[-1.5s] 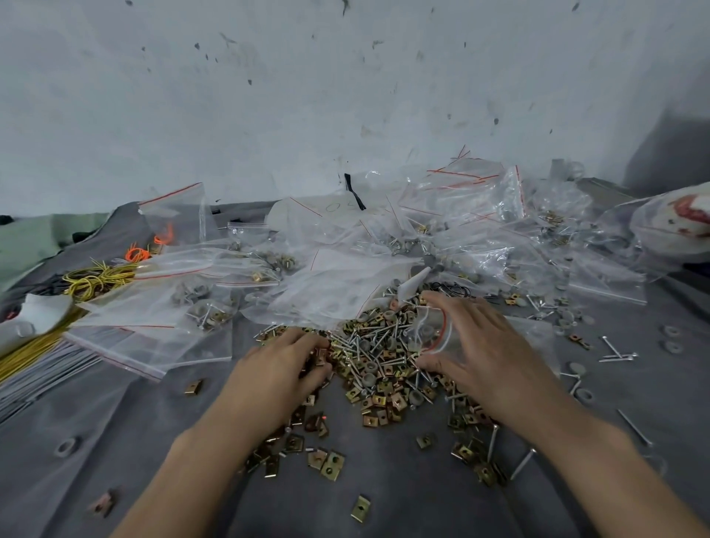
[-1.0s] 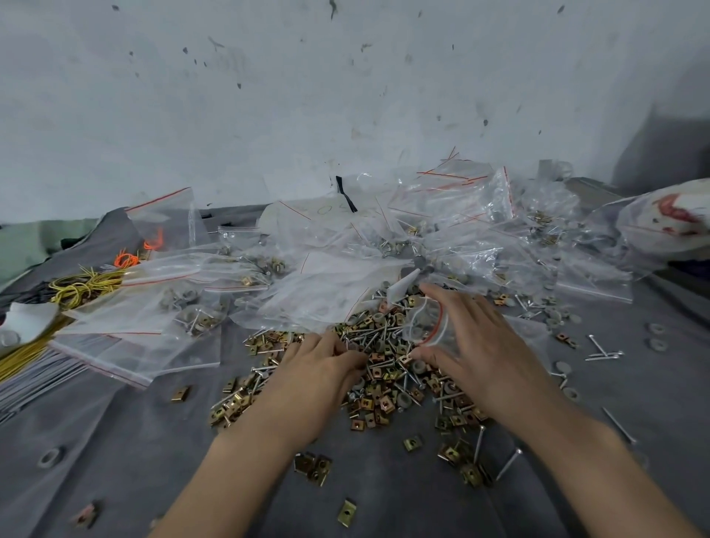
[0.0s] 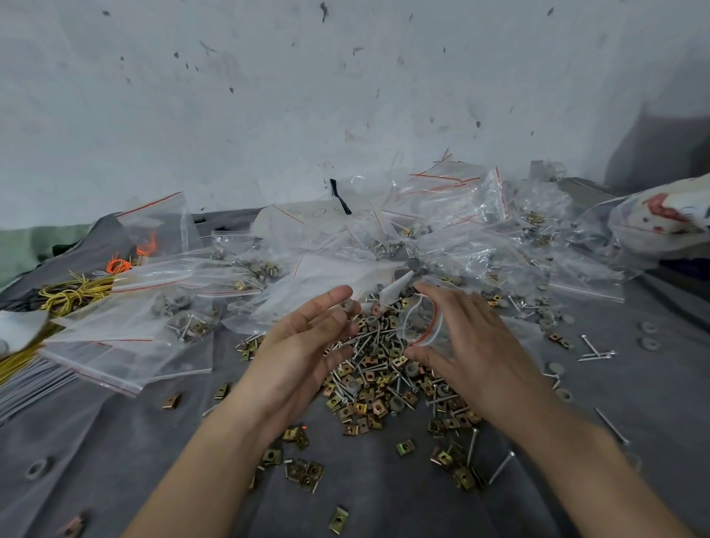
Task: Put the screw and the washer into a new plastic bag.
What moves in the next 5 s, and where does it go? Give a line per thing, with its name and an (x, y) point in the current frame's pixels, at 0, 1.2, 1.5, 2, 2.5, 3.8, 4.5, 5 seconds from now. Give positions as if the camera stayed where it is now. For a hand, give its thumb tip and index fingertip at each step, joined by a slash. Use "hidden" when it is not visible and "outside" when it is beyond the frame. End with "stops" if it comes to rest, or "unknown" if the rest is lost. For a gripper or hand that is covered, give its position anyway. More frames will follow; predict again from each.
left hand: (346, 320)/(354, 293) (361, 313)/(363, 303) (373, 327)/(382, 309) (420, 295)/(412, 262) (361, 349)/(371, 337) (343, 304)/(350, 286) (358, 306)/(358, 284) (360, 292)/(380, 279)
right hand: (408, 350)/(416, 281) (403, 352)/(416, 281) (400, 352)/(414, 280) (402, 351)/(420, 275) (411, 347)/(430, 272) (407, 347)/(425, 274) stops

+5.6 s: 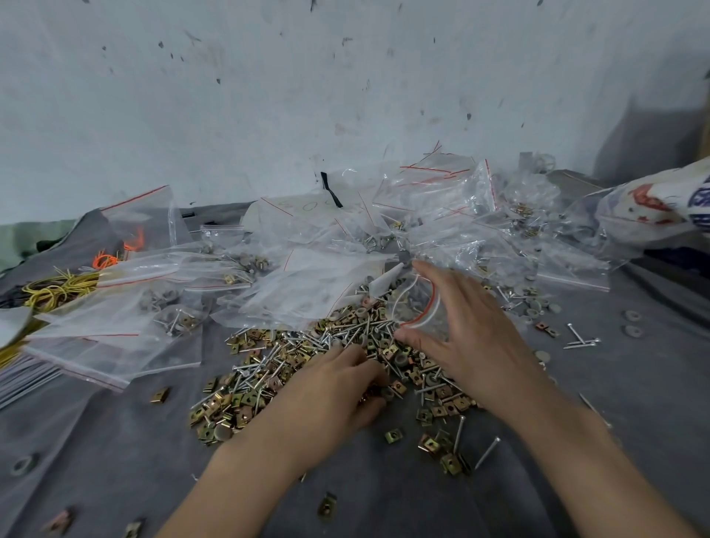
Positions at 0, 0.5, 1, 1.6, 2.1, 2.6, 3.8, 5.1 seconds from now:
clear zip bag with red strip: (435, 307) (434, 306) (431, 307) (434, 307) (446, 302) (466, 298) (473, 286) (409, 299)
silver screw: hidden (370, 338) (362, 310) hidden hidden hidden hidden hidden
grey washer: hidden hidden hidden hidden hidden hidden (350, 296) (338, 277)
left hand: (390, 390)/(395, 368) (371, 342)/(374, 342) (364, 312)/(367, 306) (410, 295)/(410, 265) (378, 290)/(380, 273) (407, 352)/(409, 333) (355, 301)/(360, 280) (342, 288)/(352, 274)
right hand: (394, 333)/(414, 258) (392, 334)/(413, 260) (392, 337)/(411, 262) (397, 334)/(413, 258) (409, 319)/(436, 249) (440, 284)/(476, 222) (468, 247)/(497, 205) (374, 330)/(396, 250)

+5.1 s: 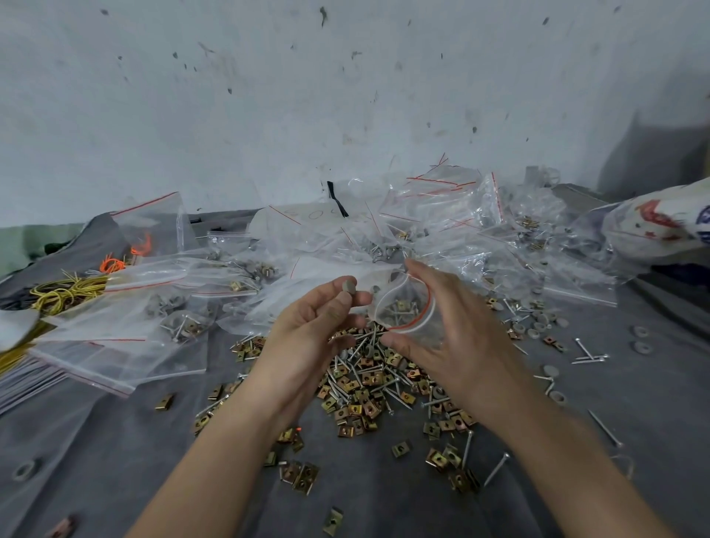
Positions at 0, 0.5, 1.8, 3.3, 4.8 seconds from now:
clear zip bag with red strip: (419, 311) (417, 312) (482, 310) (473, 305) (438, 318)
left hand: (351, 298)/(362, 285) (374, 279)/(375, 246) (348, 345)/(341, 332) (340, 296)/(348, 288) (363, 342)/(362, 317)
right hand: (384, 341)/(406, 261) (381, 339)/(406, 260) (542, 230)/(508, 229) (492, 250)/(492, 218) (417, 297)/(456, 225)

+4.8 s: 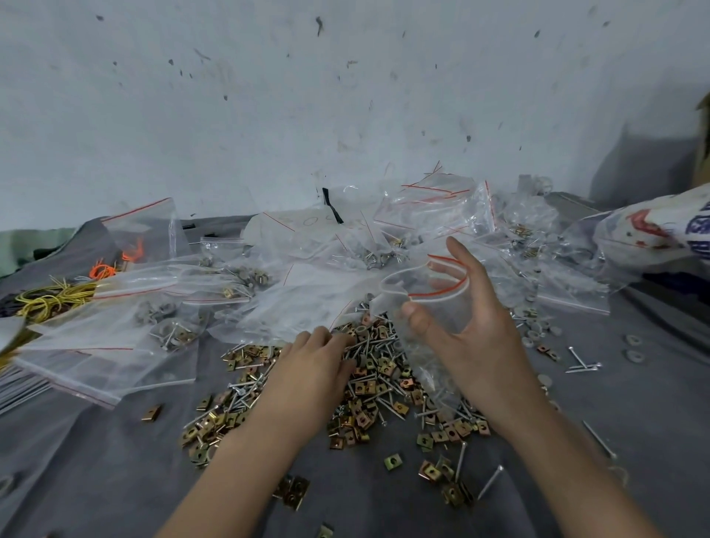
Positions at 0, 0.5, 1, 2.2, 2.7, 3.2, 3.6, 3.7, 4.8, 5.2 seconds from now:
clear zip bag with red strip: (430, 327) (431, 325) (436, 322) (439, 321) (439, 321) (435, 322) (433, 326) (435, 327) (458, 304) (441, 322)
silver screw: hidden hidden (334, 307) (322, 304) (335, 303) (347, 282) (407, 247) hidden hidden hidden
left hand: (356, 351)/(355, 325) (359, 354)/(354, 346) (334, 316)/(336, 302) (315, 296)/(323, 292) (328, 313)/(342, 293) (332, 283)/(339, 279) (402, 217)/(411, 200) (413, 219)/(417, 199) (322, 386)/(340, 379) (330, 403)/(340, 395)
right hand: (409, 306)/(448, 234) (420, 300)/(460, 232) (426, 292)/(474, 229) (433, 292)/(480, 226) (427, 291)/(478, 228) (426, 294)/(473, 229) (421, 294)/(468, 230) (423, 294)/(469, 231) (454, 276)/(506, 219) (421, 303)/(467, 235)

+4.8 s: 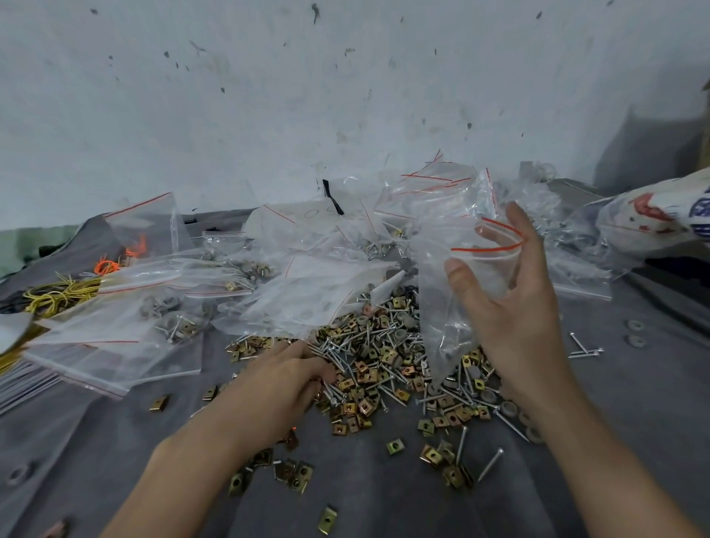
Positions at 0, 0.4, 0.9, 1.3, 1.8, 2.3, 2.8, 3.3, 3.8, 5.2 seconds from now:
clear zip bag with red strip: (457, 291) (440, 309) (406, 313) (405, 311) (404, 312) (405, 312) (408, 310) (415, 309) stops
silver screw: hidden hidden hidden hidden (305, 294) (323, 272) (373, 260) hidden hidden hidden
left hand: (324, 374)/(342, 367) (333, 391)/(342, 383) (339, 370)/(330, 375) (313, 321)/(318, 329) (304, 287)/(300, 297) (309, 275)/(317, 277) (364, 261)/(374, 255) (305, 348)/(311, 333) (311, 365)/(309, 359) (295, 311)/(309, 301)
right hand: (453, 263)/(504, 205) (420, 291)/(466, 222) (379, 315)/(413, 241) (376, 316)/(412, 239) (375, 319)/(410, 242) (375, 321)/(407, 244) (378, 320)/(413, 243) (386, 315)/(427, 235) (384, 314)/(422, 236) (391, 310)/(426, 232)

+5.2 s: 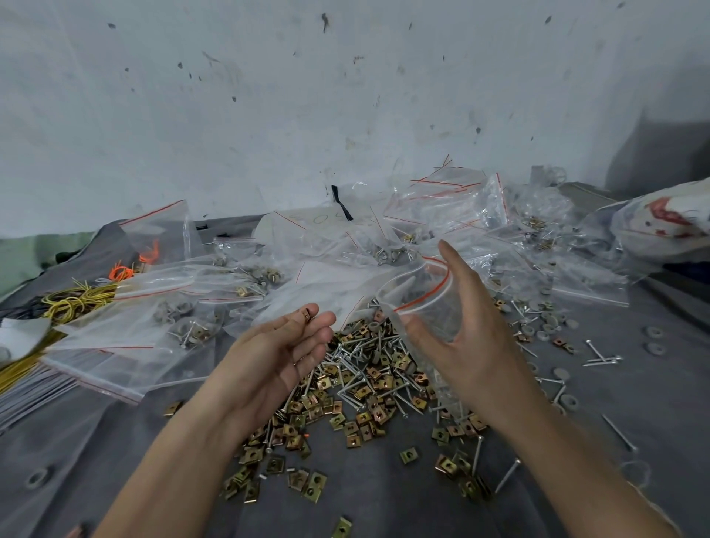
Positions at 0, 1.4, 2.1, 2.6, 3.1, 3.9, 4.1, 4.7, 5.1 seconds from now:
clear zip bag with red strip: (430, 319) (427, 320) (429, 320) (441, 324) (447, 319) (449, 315) (447, 315) stops
brass clip nut: (307, 315) (309, 297) (340, 265) hidden hidden hidden hidden hidden hidden
left hand: (308, 317)/(322, 307) (313, 301)/(317, 289) (339, 267)/(337, 253) (358, 256)/(367, 249) (331, 374)/(336, 353) (321, 355)/(322, 352) (319, 356)/(310, 358) (324, 361)/(323, 355) (326, 345)/(315, 351)
right hand: (405, 317)/(441, 239) (404, 316)/(438, 240) (404, 318)/(439, 240) (419, 311)/(459, 237) (432, 301)/(474, 230) (437, 298)/(482, 226) (435, 299)/(481, 226) (433, 299)/(477, 226) (432, 298)/(475, 227)

